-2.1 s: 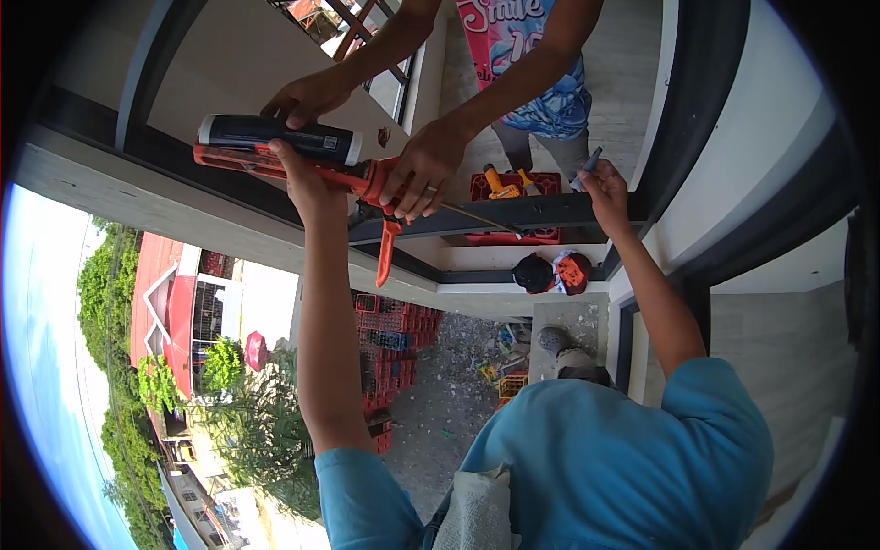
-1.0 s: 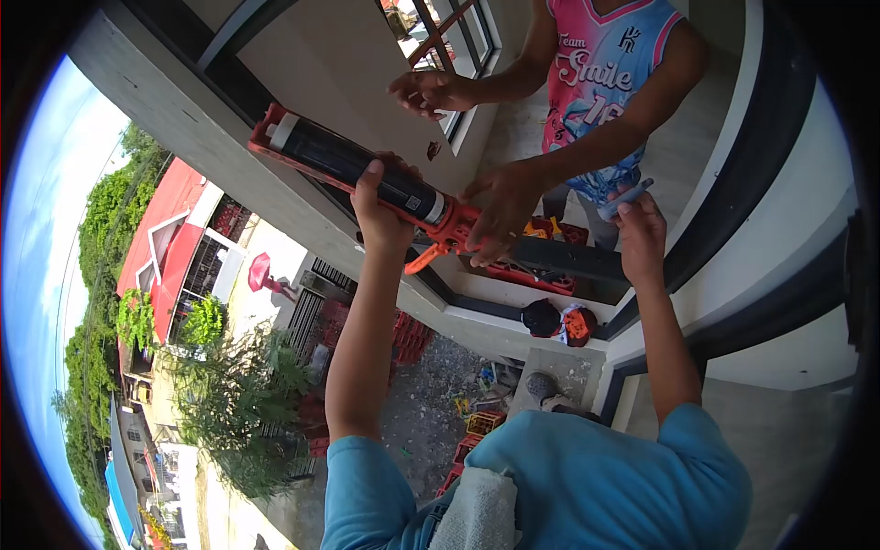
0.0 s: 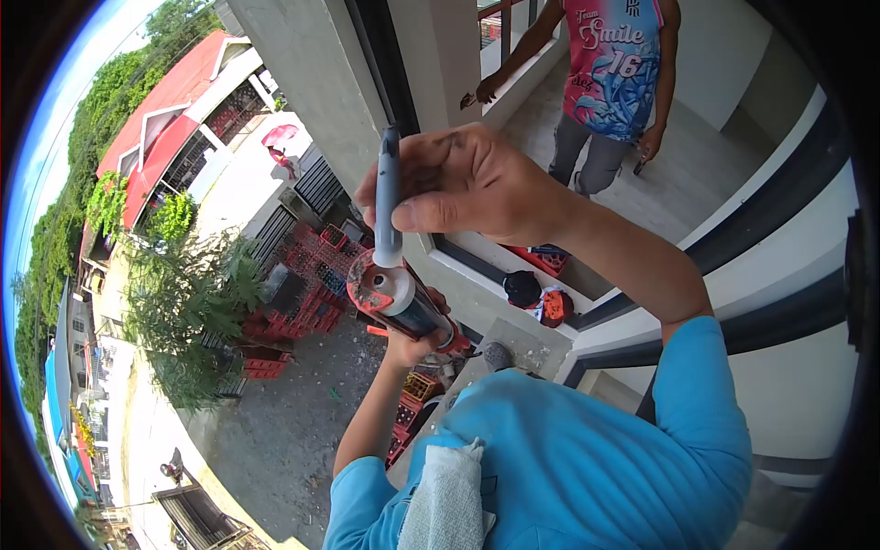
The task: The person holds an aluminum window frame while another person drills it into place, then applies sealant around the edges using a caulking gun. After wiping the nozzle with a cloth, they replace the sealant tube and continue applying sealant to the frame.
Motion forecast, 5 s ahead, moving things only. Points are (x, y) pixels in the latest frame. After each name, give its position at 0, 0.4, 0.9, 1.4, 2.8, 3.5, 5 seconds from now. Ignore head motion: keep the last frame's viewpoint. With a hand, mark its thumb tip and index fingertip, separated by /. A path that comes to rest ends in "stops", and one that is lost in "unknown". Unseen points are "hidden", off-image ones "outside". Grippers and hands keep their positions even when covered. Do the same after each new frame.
red caulking gun with sealant tube: (410, 309) (418, 320) (430, 313) (452, 311) (477, 290) (452, 310) (452, 325)
gray sealant nozzle: (389, 199) (369, 268) (410, 247) (470, 253) (510, 223) (480, 236) (456, 241)
left hand: (442, 338)/(436, 300) (444, 344)/(436, 311) (452, 338)/(444, 304) (468, 338)/(463, 308) (485, 325)/(480, 296) (475, 335)/(463, 314) (449, 329)/(465, 334)
right hand: (404, 225)/(369, 203) (391, 296)/(368, 274) (410, 291)/(422, 259) (457, 290)/(464, 262) (510, 248)/(499, 236) (493, 249)/(477, 242) (460, 256)/(455, 254)

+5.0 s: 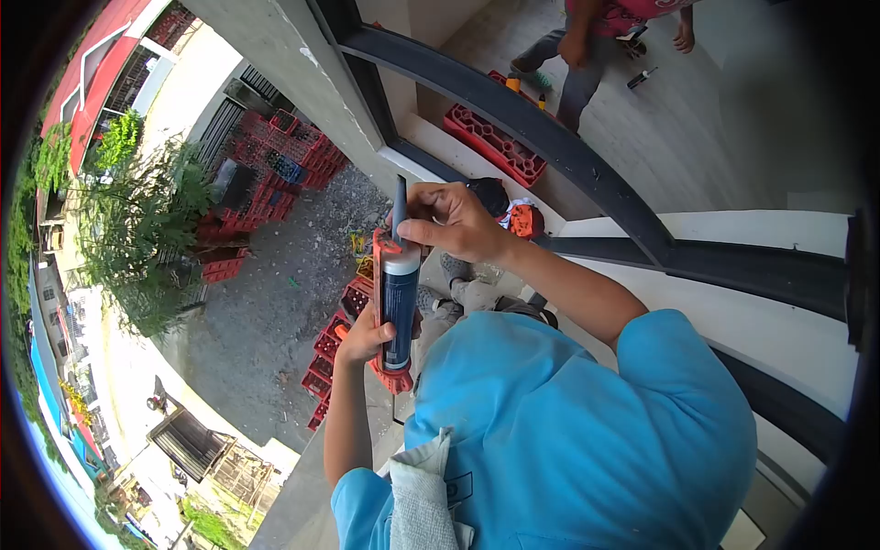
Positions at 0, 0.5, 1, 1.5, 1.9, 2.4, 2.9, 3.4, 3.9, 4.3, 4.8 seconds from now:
red caulking gun with sealant tube: (396, 313) (372, 313) (361, 366) (202, 357) (175, 413) (274, 359) (257, 296) (317, 252) (308, 201) (318, 185) (315, 179)
gray sealant nozzle: (400, 209) (368, 224) (327, 265) (85, 334) (63, 433) (159, 212) (201, 89) (288, 114) (301, 73) stops
left hand: (392, 331)/(415, 315) (391, 336)/(383, 312) (347, 386)/(390, 350) (222, 371)/(223, 319) (206, 435)/(196, 365) (262, 376)/(324, 353) (375, 436)/(374, 424) (376, 319)/(380, 317) (368, 265)/(355, 244) (374, 241)/(356, 214) (373, 242)/(348, 213)
right hand: (406, 235)/(398, 229) (375, 246)/(361, 241) (337, 281)/(316, 277) (395, 288)/(397, 300) (403, 278)/(387, 299) (251, 373)/(220, 331) (219, 216)/(215, 209) (280, 170)/(283, 182) (282, 131)/(293, 137) (294, 121)/(303, 122) (295, 116)/(303, 122)

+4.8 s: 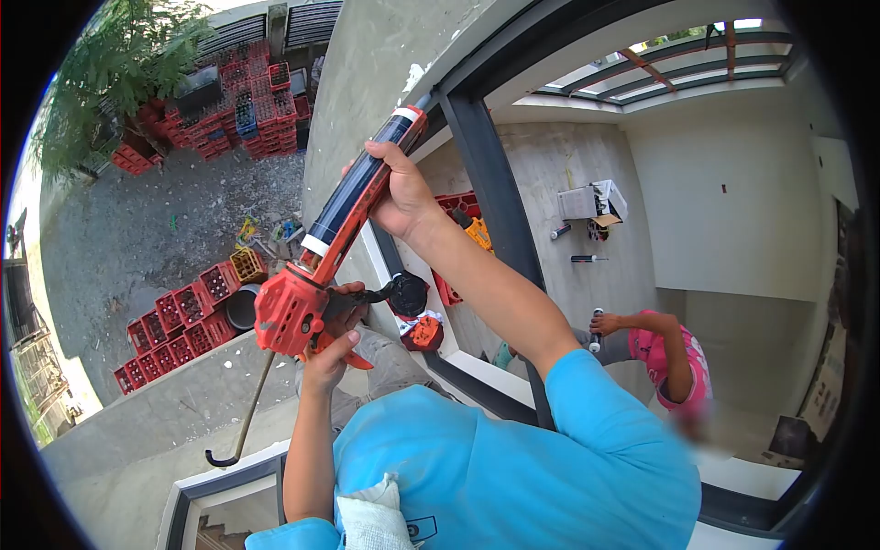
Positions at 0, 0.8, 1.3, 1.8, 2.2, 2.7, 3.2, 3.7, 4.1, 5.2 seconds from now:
red caulking gun with sealant tube: (337, 227) (333, 209) (327, 204) (327, 201) (326, 198) (331, 193) (313, 219) (317, 204) (321, 202) (327, 201)
gray sealant nozzle: (425, 102) (411, 94) (407, 93) (412, 89) (420, 83) (433, 71) (428, 84) (453, 66) (469, 61) (503, 55)
left hand: (358, 338)/(342, 285) (312, 321)/(304, 304) (302, 307)/(298, 289) (294, 300)/(295, 287) (288, 306)/(290, 286) (285, 310)/(292, 291) (276, 319)/(279, 304) (279, 318)/(280, 303) (279, 321)/(277, 307) (278, 331)/(266, 306)
right hand: (372, 144)/(367, 151) (380, 138)/(358, 133) (374, 136)/(352, 130) (375, 132)/(351, 125) (378, 126)/(354, 117) (390, 114)/(363, 103) (379, 143)/(350, 124) (396, 125)/(362, 105) (414, 120)/(371, 100) (453, 117)/(396, 94)

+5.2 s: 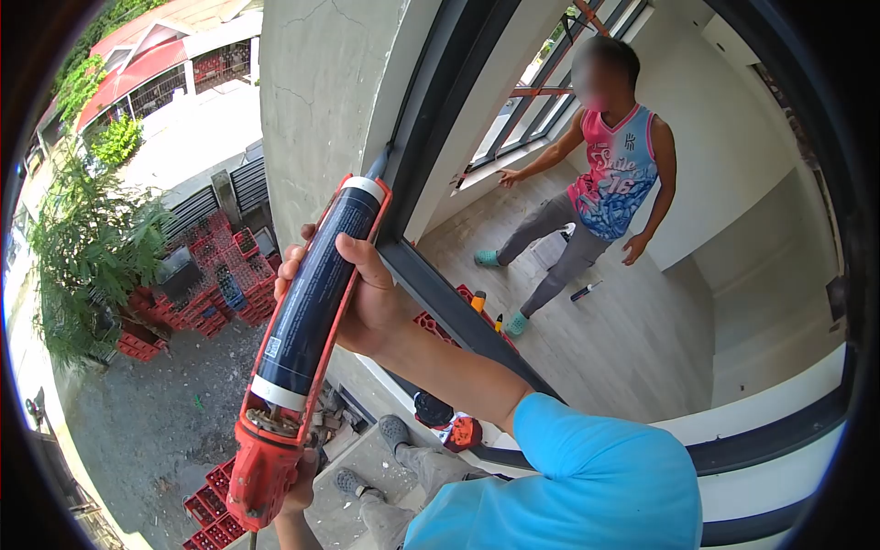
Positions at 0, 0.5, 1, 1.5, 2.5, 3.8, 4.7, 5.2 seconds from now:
red caulking gun with sealant tube: (303, 333) (304, 339) (304, 344) (310, 350) (315, 330) (350, 269) outside (285, 416)
gray sealant nozzle: (378, 164) (381, 167) (393, 168) (418, 153) (476, 98) outside hidden (330, 83)
left hand: (309, 453)/(293, 436) (316, 456)/(307, 432) (314, 454)/(309, 440) (316, 467)/(310, 453) (321, 466)/(308, 459) (330, 475)/(332, 482) (319, 462)/(310, 441) (330, 540)/(325, 455)
right hand: (348, 235)/(311, 235) (349, 241)/(313, 241) (358, 242)/(320, 240) (382, 231)/(332, 230) (441, 169)/(369, 189) (590, 15)/(488, 19) unknown

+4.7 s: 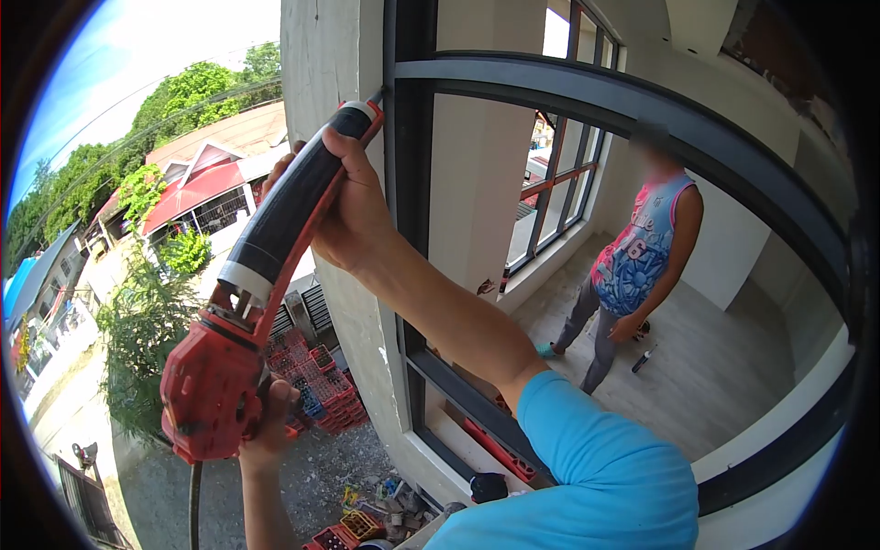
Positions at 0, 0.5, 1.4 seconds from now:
red caulking gun with sealant tube: (264, 254) (288, 404) (372, 508)
gray sealant nozzle: (377, 96) (302, 250) (392, 442)
left hand: (276, 380)/(282, 388) (303, 502)/(324, 460) outside
right hand: (335, 131)/(303, 148) (270, 345)/(267, 341) (374, 476)/(377, 482)

